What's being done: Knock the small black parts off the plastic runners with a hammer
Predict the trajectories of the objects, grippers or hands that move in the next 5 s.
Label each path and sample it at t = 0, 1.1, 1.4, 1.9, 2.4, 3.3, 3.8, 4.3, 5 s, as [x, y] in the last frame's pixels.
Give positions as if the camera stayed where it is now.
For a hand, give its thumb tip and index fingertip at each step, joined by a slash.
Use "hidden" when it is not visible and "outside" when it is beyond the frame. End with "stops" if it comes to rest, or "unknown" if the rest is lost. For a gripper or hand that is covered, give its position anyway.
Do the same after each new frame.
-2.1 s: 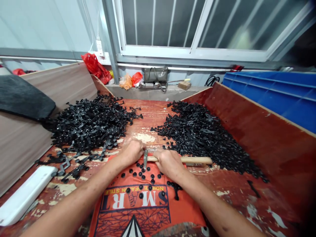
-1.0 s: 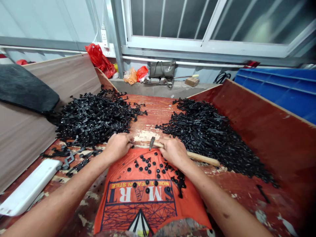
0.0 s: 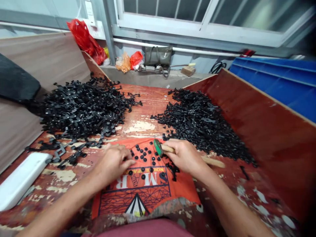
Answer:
green-headed hammer with wooden handle: [184, 155] [215, 188] [198, 190] [202, 181] [204, 179] [139, 197] [155, 214] [172, 226] [170, 206]
black plastic runner: hidden hidden hidden hidden hidden [115, 207] [96, 207] [104, 185] [110, 179]
left hand: [133, 159]/[130, 163] [114, 163]/[114, 164] [118, 180]/[117, 182] [138, 185]/[137, 190] [127, 182]/[131, 159] [114, 219]/[117, 223] [98, 195]/[103, 202] [108, 173]/[105, 187] [115, 170]/[107, 184]
right hand: [167, 151]/[165, 157] [194, 174]/[190, 177] [182, 182]/[179, 180] [185, 173]/[180, 172] [195, 176]/[182, 176] [124, 206]/[125, 217] [146, 216]/[119, 217] [156, 218]/[150, 230] [156, 198]/[142, 189]

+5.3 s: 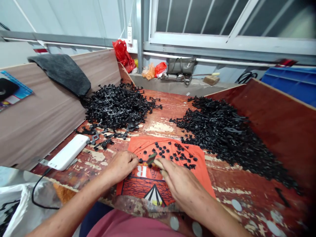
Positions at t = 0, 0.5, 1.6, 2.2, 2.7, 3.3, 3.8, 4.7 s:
green-headed hammer with wooden handle: [177, 183] [175, 175] [175, 172] [179, 173] [181, 179] [178, 191] [173, 190] [171, 189]
black plastic runner: [133, 165] [134, 165] [134, 165] [130, 166] [136, 173] [134, 174] [132, 178] [132, 178]
left hand: [137, 159]/[132, 169] [138, 158]/[133, 169] [138, 158]/[132, 168] [132, 156]/[128, 166] [138, 167]/[133, 180] [137, 168]/[130, 181] [135, 170]/[132, 182] [135, 170]/[129, 183]
right hand: [165, 171]/[154, 162] [158, 162]/[151, 147] [154, 161]/[147, 147] [166, 160]/[160, 152] [171, 175]/[161, 159] [166, 181]/[154, 165] [160, 181]/[149, 164] [156, 182]/[147, 163]

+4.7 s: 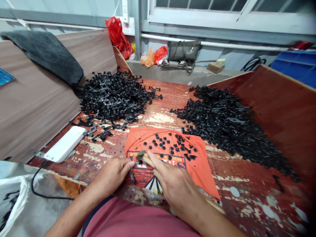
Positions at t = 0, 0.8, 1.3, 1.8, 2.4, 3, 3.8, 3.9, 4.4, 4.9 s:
green-headed hammer with wooden handle: [172, 179] [181, 165] [192, 173] [185, 174] [186, 176] [187, 178] [181, 171] [181, 169] [185, 172] [183, 170]
black plastic runner: [132, 169] [135, 152] [139, 155] [139, 155] [139, 155] [137, 160] [131, 137] [131, 137] [134, 137] [134, 138]
left hand: [135, 161]/[129, 173] [149, 152]/[142, 159] [150, 151]/[141, 160] [151, 153]/[142, 161] [151, 154]/[142, 162] [135, 153]/[136, 150] [143, 140]/[139, 144] stops
right hand: [156, 172]/[147, 154] [167, 158]/[162, 155] [181, 166]/[174, 155] [177, 165]/[166, 151] [172, 164]/[162, 147] [168, 165]/[156, 149] [173, 162]/[163, 145] [172, 162]/[162, 145] [176, 164]/[167, 148] [175, 162]/[165, 148]

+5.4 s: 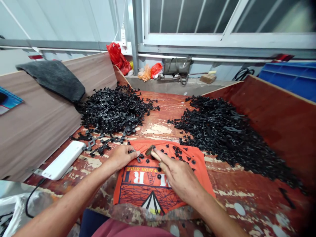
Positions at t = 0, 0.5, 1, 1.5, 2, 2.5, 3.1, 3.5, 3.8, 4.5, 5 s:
green-headed hammer with wooden handle: [176, 172] [171, 168] [174, 173] [186, 173] [190, 179] [169, 163] [169, 161] [172, 161] [165, 160] [183, 168] [179, 172]
black plastic runner: [132, 152] [132, 152] [131, 150] [138, 153] [137, 158] [147, 164] [147, 160] [150, 166] [145, 167] stops
left hand: [139, 153]/[135, 157] [138, 151]/[133, 159] [137, 153]/[136, 150] [138, 152]/[137, 158] [142, 154]/[137, 162] [153, 164]/[147, 161] [150, 158]/[148, 148] [152, 170]/[154, 153] [148, 166]/[147, 153] [145, 156]/[144, 161] [146, 157]/[144, 162]
right hand: [163, 163]/[153, 148] [157, 161]/[150, 144] [155, 161]/[147, 148] [172, 160]/[165, 145] [175, 167]/[165, 153] [159, 161]/[157, 163] [159, 157]/[158, 157] [160, 157]/[157, 152] [154, 159]/[153, 156] [170, 163]/[167, 158] [170, 162]/[161, 152]

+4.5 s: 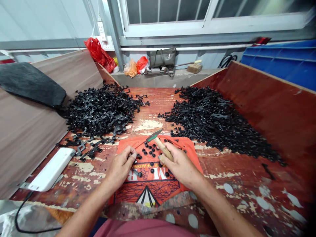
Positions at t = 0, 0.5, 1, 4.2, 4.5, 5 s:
green-headed hammer with wooden handle: [173, 159] [170, 164] [170, 167] [225, 143] [182, 162] [190, 173]
black plastic runner: [133, 165] [135, 166] [136, 165] [208, 118] [221, 120] [221, 120]
black plastic runner: hidden hidden hidden hidden [156, 144] [130, 148]
left hand: [136, 154]/[136, 158] [137, 154]/[136, 159] [135, 153]/[136, 156] [143, 164]/[145, 153] [161, 143]/[163, 145] [134, 145]/[131, 151]
right hand: [161, 156]/[158, 152] [160, 156]/[150, 147] [158, 162]/[147, 148] [214, 112]/[211, 116] [164, 140]/[167, 145] [174, 158]/[169, 151]

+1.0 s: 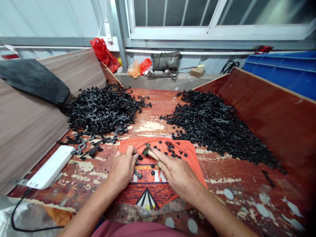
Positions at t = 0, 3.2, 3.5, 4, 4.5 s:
green-headed hammer with wooden handle: [172, 170] [227, 148] [185, 165] [192, 177] [188, 176]
black plastic runner: [135, 167] [209, 122] [222, 125] stops
black plastic runner: hidden hidden [159, 146] [132, 149] [130, 151]
left hand: [136, 154]/[136, 157] [144, 166]/[146, 154] [164, 146]/[166, 147] [136, 146]/[132, 152] [136, 149]/[135, 150]
right hand: [160, 164]/[149, 150] [217, 117]/[214, 121] [167, 143]/[169, 147] [176, 160]/[170, 153] [172, 164]/[167, 158]

